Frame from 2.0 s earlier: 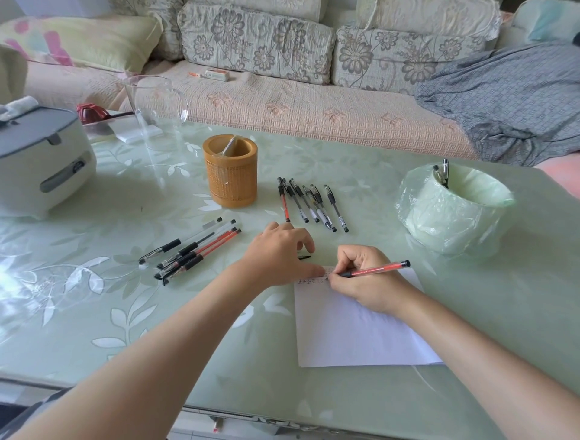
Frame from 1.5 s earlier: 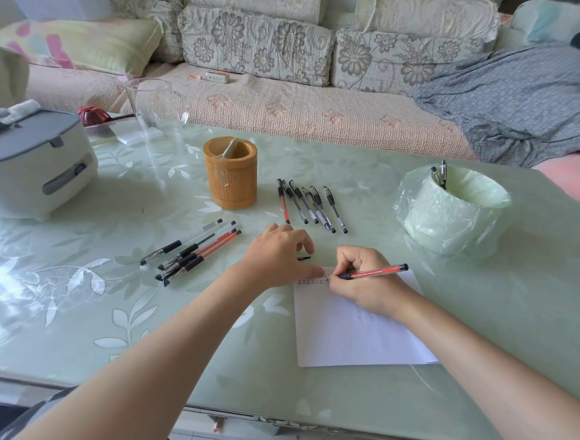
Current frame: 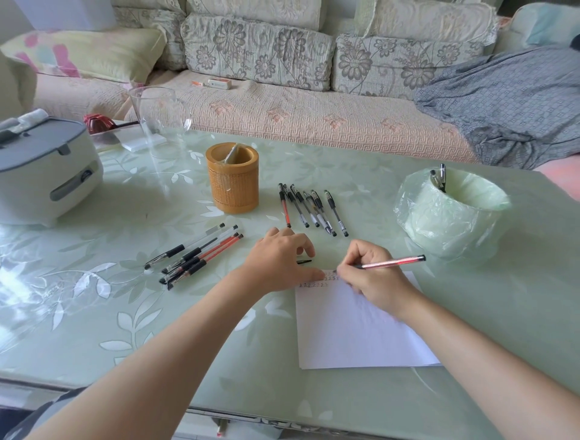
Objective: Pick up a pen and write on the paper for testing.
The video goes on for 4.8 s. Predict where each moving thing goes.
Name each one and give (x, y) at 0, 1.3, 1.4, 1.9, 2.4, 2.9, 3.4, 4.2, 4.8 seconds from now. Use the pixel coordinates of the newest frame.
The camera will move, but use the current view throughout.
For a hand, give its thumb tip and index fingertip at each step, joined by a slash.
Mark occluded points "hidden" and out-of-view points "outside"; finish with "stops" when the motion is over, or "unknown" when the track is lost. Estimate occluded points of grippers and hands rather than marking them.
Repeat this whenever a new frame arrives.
red gel pen with black grip: (382, 264) (341, 250) (339, 252) (359, 270) (309, 238) (348, 203) (340, 205) (347, 210) (347, 210)
red gel pen with black grip: (200, 257) (200, 257) (200, 257) (200, 257) (200, 257) (200, 257) (200, 257) (197, 257) (263, 246)
left hand: (325, 273)/(313, 253) (305, 252)/(310, 249) (310, 256)/(314, 252) (338, 289)/(333, 290) (287, 224)/(291, 227) (280, 246)/(277, 224) (279, 247)/(275, 225) (201, 263)/(201, 253) (257, 243)/(257, 245)
right hand: (340, 271)/(350, 271) (340, 254)/(330, 249) (336, 256)/(326, 249) (317, 289)/(362, 286) (339, 256)/(323, 242) (364, 224)/(365, 222) (351, 215)/(350, 214) (228, 252)/(219, 237) (286, 247)/(271, 246)

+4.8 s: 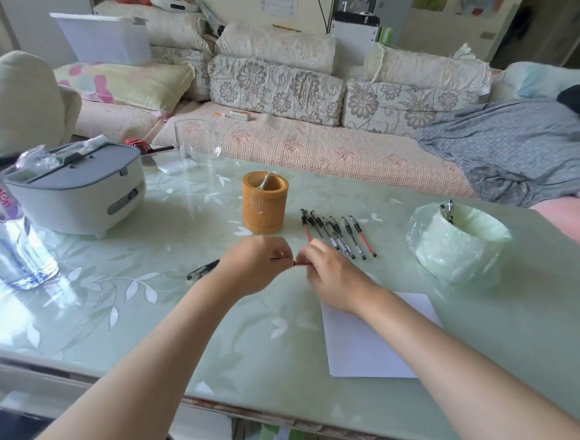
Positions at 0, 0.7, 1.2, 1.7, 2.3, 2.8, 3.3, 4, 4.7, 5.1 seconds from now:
red gel pen with black grip: (295, 263) (362, 283) (375, 286) (372, 283) (390, 274) (391, 287) (393, 292) stops
left hand: (291, 261)/(290, 262) (356, 283)/(353, 276) (350, 287)/(353, 282) (341, 278)/(344, 275) (343, 287)/(335, 273) (350, 291)/(336, 272) stops
right hand: (314, 265)/(300, 264) (361, 285)/(354, 278) (361, 281)/(365, 287) (358, 280)/(351, 265) (367, 280)/(359, 266) (361, 293)/(368, 295) (361, 298)/(373, 298) stops

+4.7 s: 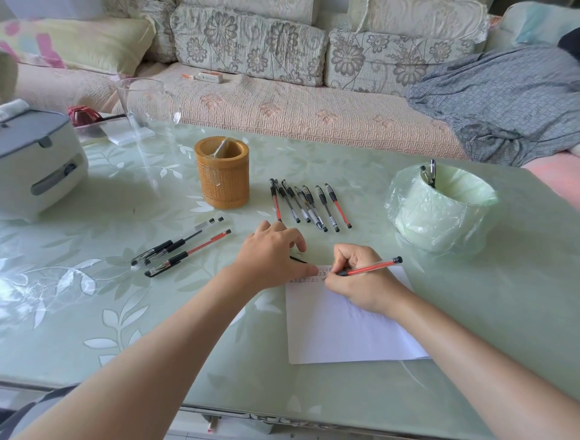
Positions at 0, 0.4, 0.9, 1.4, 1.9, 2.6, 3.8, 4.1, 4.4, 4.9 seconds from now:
red gel pen with black grip: (364, 269) (364, 271) (363, 269) (373, 244) (347, 231) (335, 246) (298, 232) (262, 218) (266, 194) (256, 198)
left hand: (318, 268)/(303, 248) (318, 269)/(303, 248) (319, 268)/(304, 247) (307, 252)/(301, 241) (293, 242)/(295, 235) (311, 250)/(309, 244) (272, 207)/(272, 206) (236, 228)/(224, 194) (209, 241)/(209, 223) (191, 238)/(204, 233)
right hand: (331, 279)/(345, 276) (331, 280)/(343, 279) (331, 281)/(344, 277) (340, 250)/(331, 241) (341, 229)/(338, 209) (329, 249)/(319, 243) (319, 249)/(313, 243) (286, 227)/(282, 227) (285, 217)/(279, 218) (254, 212)/(259, 212)

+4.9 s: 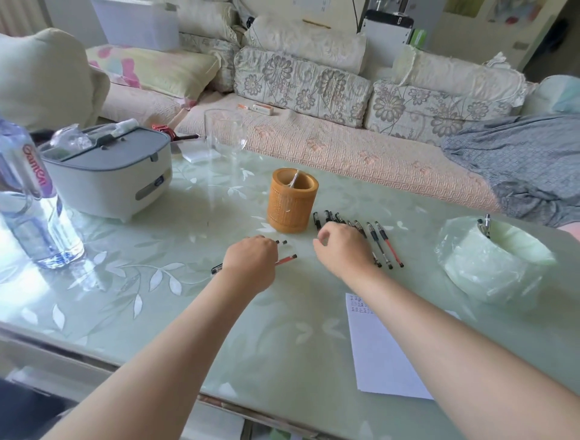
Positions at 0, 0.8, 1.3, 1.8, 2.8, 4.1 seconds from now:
red gel pen with black grip: (272, 265) (378, 279) (423, 294) (439, 296) (449, 303) (442, 311)
left hand: (263, 256)/(271, 253) (332, 267)/(327, 275) (372, 287)/(372, 283) (381, 286)/(381, 285) (377, 296)/(365, 280) (381, 302)/(366, 278)
right hand: (319, 240)/(321, 240) (389, 278)/(381, 280) (381, 284)/(384, 291) (390, 284)/(390, 290) (395, 305)/(398, 300) (395, 314)/(408, 313)

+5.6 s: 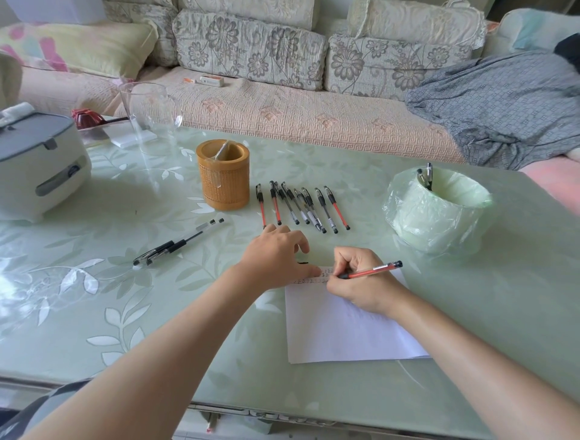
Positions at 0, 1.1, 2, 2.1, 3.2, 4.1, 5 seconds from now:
red gel pen with black grip: (364, 273) (347, 237) (334, 249) (332, 251) (288, 234) (256, 210) (255, 209)
left hand: (321, 269)/(307, 249) (294, 244)/(297, 236) (306, 254)/(305, 245) (311, 257)/(309, 250) (264, 214)/(262, 212) (166, 243)/(177, 230) (181, 254)/(182, 239)
right hand: (333, 282)/(346, 278) (341, 237)/(340, 220) (330, 252)/(323, 247) (327, 255)/(318, 248) (310, 249)/(305, 246) (248, 230)/(259, 228) (204, 240)/(196, 239)

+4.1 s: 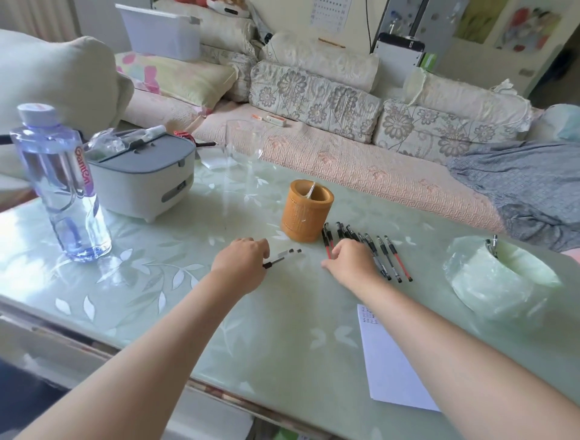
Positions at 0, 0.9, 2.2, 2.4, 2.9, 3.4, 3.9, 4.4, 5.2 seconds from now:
clear black gel pen: (270, 264) (282, 269) (412, 304) (412, 306) (424, 309) (416, 284) (447, 314) (446, 322) (443, 326)
left hand: (258, 262)/(266, 251) (270, 274)/(271, 260) (393, 299)/(401, 298) (390, 301)/(397, 300) (383, 294)/(387, 293) (388, 306)/(381, 291) (392, 314)/(382, 292) stops
right hand: (323, 264)/(334, 263) (289, 265)/(280, 262) (395, 296)/(396, 304) (397, 297)/(395, 302) (407, 298)/(394, 279) (419, 305)/(407, 276) (408, 320)/(413, 315) (404, 323)/(420, 324) (405, 326)/(418, 326)

